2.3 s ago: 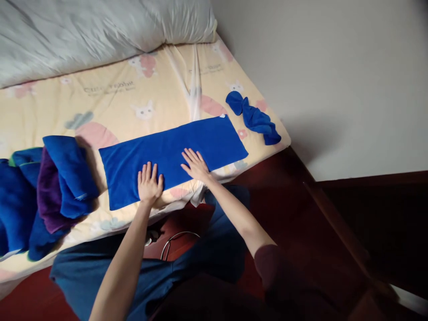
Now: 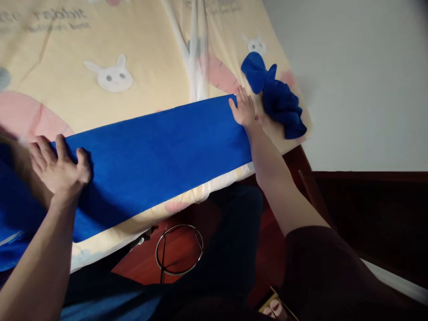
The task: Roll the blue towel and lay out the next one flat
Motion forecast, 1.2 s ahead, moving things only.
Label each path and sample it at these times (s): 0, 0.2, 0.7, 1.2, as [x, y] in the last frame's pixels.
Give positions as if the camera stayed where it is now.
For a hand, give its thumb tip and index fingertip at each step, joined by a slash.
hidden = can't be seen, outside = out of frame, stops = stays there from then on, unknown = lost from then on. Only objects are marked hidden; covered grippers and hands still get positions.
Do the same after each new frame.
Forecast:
flat blue rectangular towel: [167, 156] [170, 160] [171, 169] [171, 169]
left hand: [83, 151]/[59, 134] [83, 153]/[54, 138] [102, 285]/[85, 262] outside
right hand: [231, 99]/[237, 88] [229, 105]/[236, 91] [253, 153]/[260, 142] [192, 215]/[189, 196]

